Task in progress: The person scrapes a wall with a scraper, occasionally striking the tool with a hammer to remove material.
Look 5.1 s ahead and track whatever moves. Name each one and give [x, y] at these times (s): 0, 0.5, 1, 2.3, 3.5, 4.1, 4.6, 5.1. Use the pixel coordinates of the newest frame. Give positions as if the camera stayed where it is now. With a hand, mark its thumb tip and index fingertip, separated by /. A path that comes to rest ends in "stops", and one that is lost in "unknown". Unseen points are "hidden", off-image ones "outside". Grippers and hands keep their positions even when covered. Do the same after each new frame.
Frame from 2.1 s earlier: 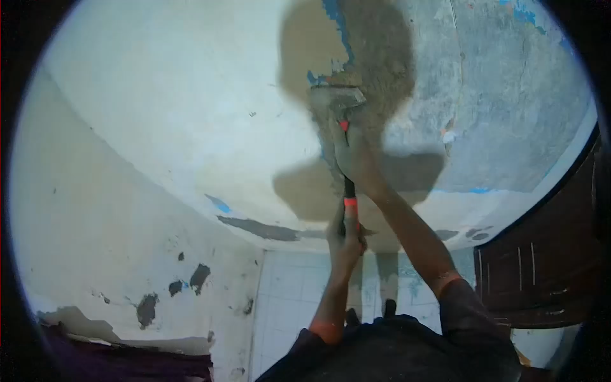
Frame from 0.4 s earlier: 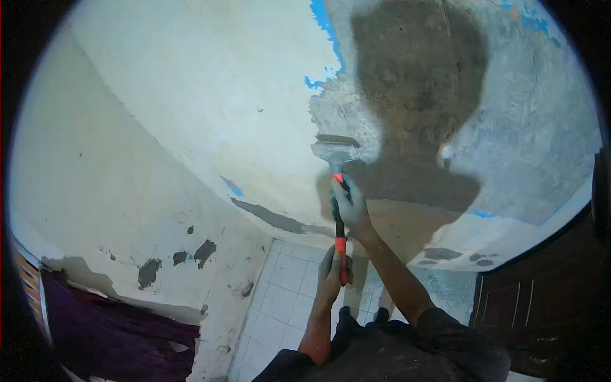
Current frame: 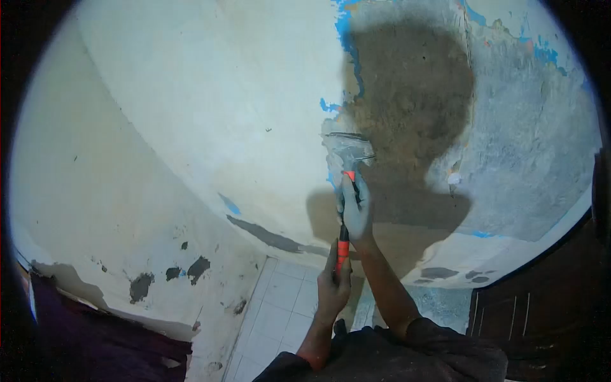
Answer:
wall scraper with red and black handle: [349, 176] [351, 167] [353, 166] [349, 157] [348, 156] [346, 151] [346, 150] [349, 156]
left hand: [348, 263]/[335, 242] [347, 253]/[338, 233] [351, 248]/[341, 230] [346, 243]/[337, 225] [343, 241]/[334, 224] [339, 234]/[334, 224] [338, 238]/[330, 224] [335, 242]/[328, 225]
right hand: [344, 182]/[341, 174] [356, 181]/[337, 188] [354, 179]/[336, 184] [350, 170]/[330, 177] [350, 162]/[331, 175] [341, 157]/[322, 168] [342, 158]/[323, 173] [345, 160]/[325, 173]

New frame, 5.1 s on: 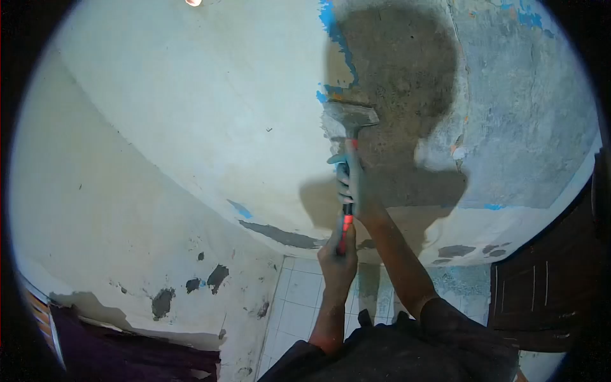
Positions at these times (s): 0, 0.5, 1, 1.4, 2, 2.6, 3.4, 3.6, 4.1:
wall scraper with red and black handle: [352, 144] [359, 152] [351, 142] [350, 141] [353, 130] [362, 128] [354, 93] [368, 123] [314, 41]
left hand: [350, 232]/[342, 216] [358, 233]/[348, 217] [353, 226]/[343, 211] [347, 229]/[339, 216] [360, 221]/[350, 205] [377, 223]/[369, 212] [378, 199]/[360, 180] [387, 217]/[369, 197] [347, 145]/[326, 126]
right hand: [349, 149]/[332, 164] [352, 150]/[337, 168] [348, 142]/[333, 162] [343, 145]/[329, 164] [347, 130]/[336, 152] [355, 134]/[353, 156] [345, 99]/[345, 126] [357, 125]/[355, 143] [307, 46]/[297, 56]

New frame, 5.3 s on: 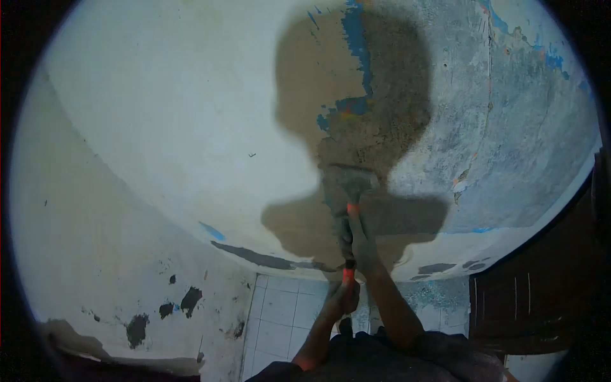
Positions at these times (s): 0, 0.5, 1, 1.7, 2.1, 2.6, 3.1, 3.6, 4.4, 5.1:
wall scraper with red and black handle: [352, 207] [350, 198] [354, 194] [352, 189] [352, 185] [351, 183] [353, 190] [349, 182] [348, 195] [342, 182]
left hand: [342, 280]/[355, 287] [331, 273]/[348, 285] [346, 272]/[359, 288] [350, 289]/[363, 284] [346, 272]/[365, 286] [345, 276]/[359, 283] [343, 273]/[357, 296] [344, 273]/[359, 286] [334, 276]/[346, 290] [335, 269]/[347, 285]
right hand: [352, 213]/[340, 224] [346, 225]/[329, 227] [355, 216]/[342, 228] [352, 210]/[336, 216] [350, 206]/[333, 213] [345, 205]/[332, 215] [351, 217]/[336, 223] [345, 207]/[330, 213] [339, 218]/[326, 227] [333, 202]/[321, 216]

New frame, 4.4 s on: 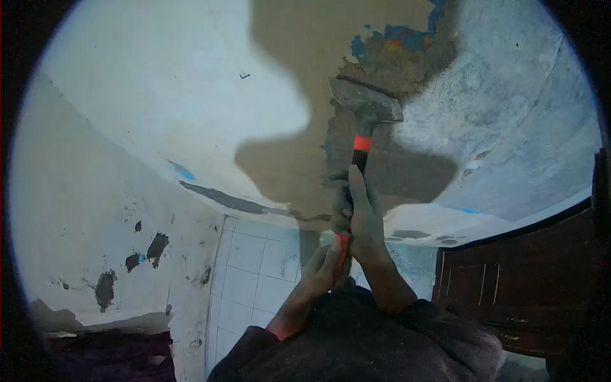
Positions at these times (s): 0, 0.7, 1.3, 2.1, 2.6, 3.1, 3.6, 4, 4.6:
wall scraper with red and black handle: [362, 144] [361, 128] [362, 126] [371, 132] [368, 134] [369, 129] [371, 93] [364, 104] [367, 94]
left hand: [328, 238]/[339, 255] [332, 232]/[342, 251] [331, 228]/[336, 254] [338, 226]/[350, 250] [332, 252]/[345, 236] [338, 247]/[342, 220] [339, 228]/[347, 207] [336, 235]/[340, 206] [338, 231]/[351, 212]
right hand: [353, 173]/[332, 180] [353, 151]/[332, 166] [351, 144]/[329, 161] [365, 142]/[348, 164] [364, 149]/[347, 168] [363, 144]/[347, 157] [359, 113]/[350, 138] [353, 121]/[345, 142] [367, 109]/[357, 140]

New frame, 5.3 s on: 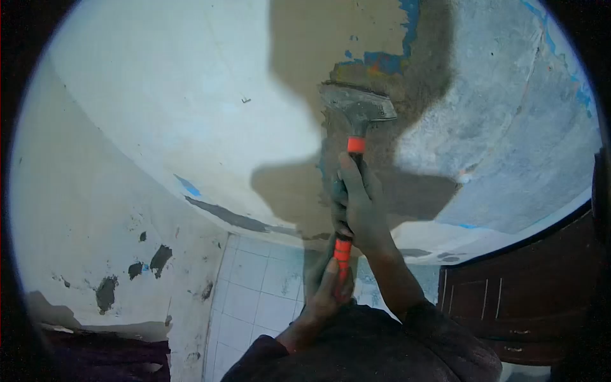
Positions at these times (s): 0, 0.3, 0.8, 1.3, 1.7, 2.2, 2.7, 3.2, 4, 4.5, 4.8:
wall scraper with red and black handle: [356, 145] [356, 150] [349, 141] [352, 139] [350, 123] [347, 139] [354, 141] [363, 148] [386, 145] [384, 140] [394, 147]
left hand: [332, 263]/[342, 245] [332, 260]/[344, 243] [327, 257]/[335, 237] [322, 253]/[331, 236] [325, 241]/[337, 221] [319, 250]/[326, 229] [321, 248]/[325, 225] [332, 244]/[336, 224] [346, 265]/[348, 243] [345, 255]/[341, 233] [356, 261]/[353, 233]
right hand: [346, 161]/[344, 183] [345, 160]/[345, 187] [337, 159]/[335, 180] [335, 155]/[334, 174] [337, 136]/[336, 157] [333, 150]/[329, 173] [341, 148]/[335, 170] [366, 146]/[350, 170] [392, 149]/[372, 178] [386, 147]/[374, 176] [400, 145]/[380, 175]

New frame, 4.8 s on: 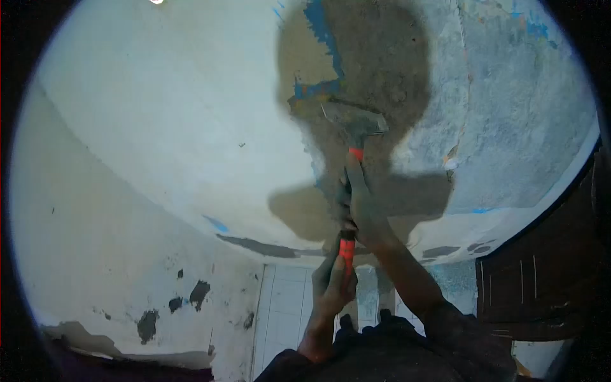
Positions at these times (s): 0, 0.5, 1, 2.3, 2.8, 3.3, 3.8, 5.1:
wall scraper with red and black handle: [355, 155] [356, 145] [345, 157] [350, 156] [348, 157] [333, 157] [318, 156] [319, 141]
left hand: [345, 258]/[344, 236] [338, 250]/[343, 230] [334, 259]/[349, 262] [343, 261]/[351, 242] [336, 256]/[349, 242] [330, 256]/[342, 240] [313, 255]/[324, 237] [299, 243]/[319, 249]
right hand: [353, 152]/[345, 181] [354, 148]/[345, 175] [339, 158]/[335, 187] [344, 158]/[343, 185] [337, 155]/[336, 179] [326, 154]/[328, 184] [308, 161]/[308, 183] [307, 142]/[305, 167]

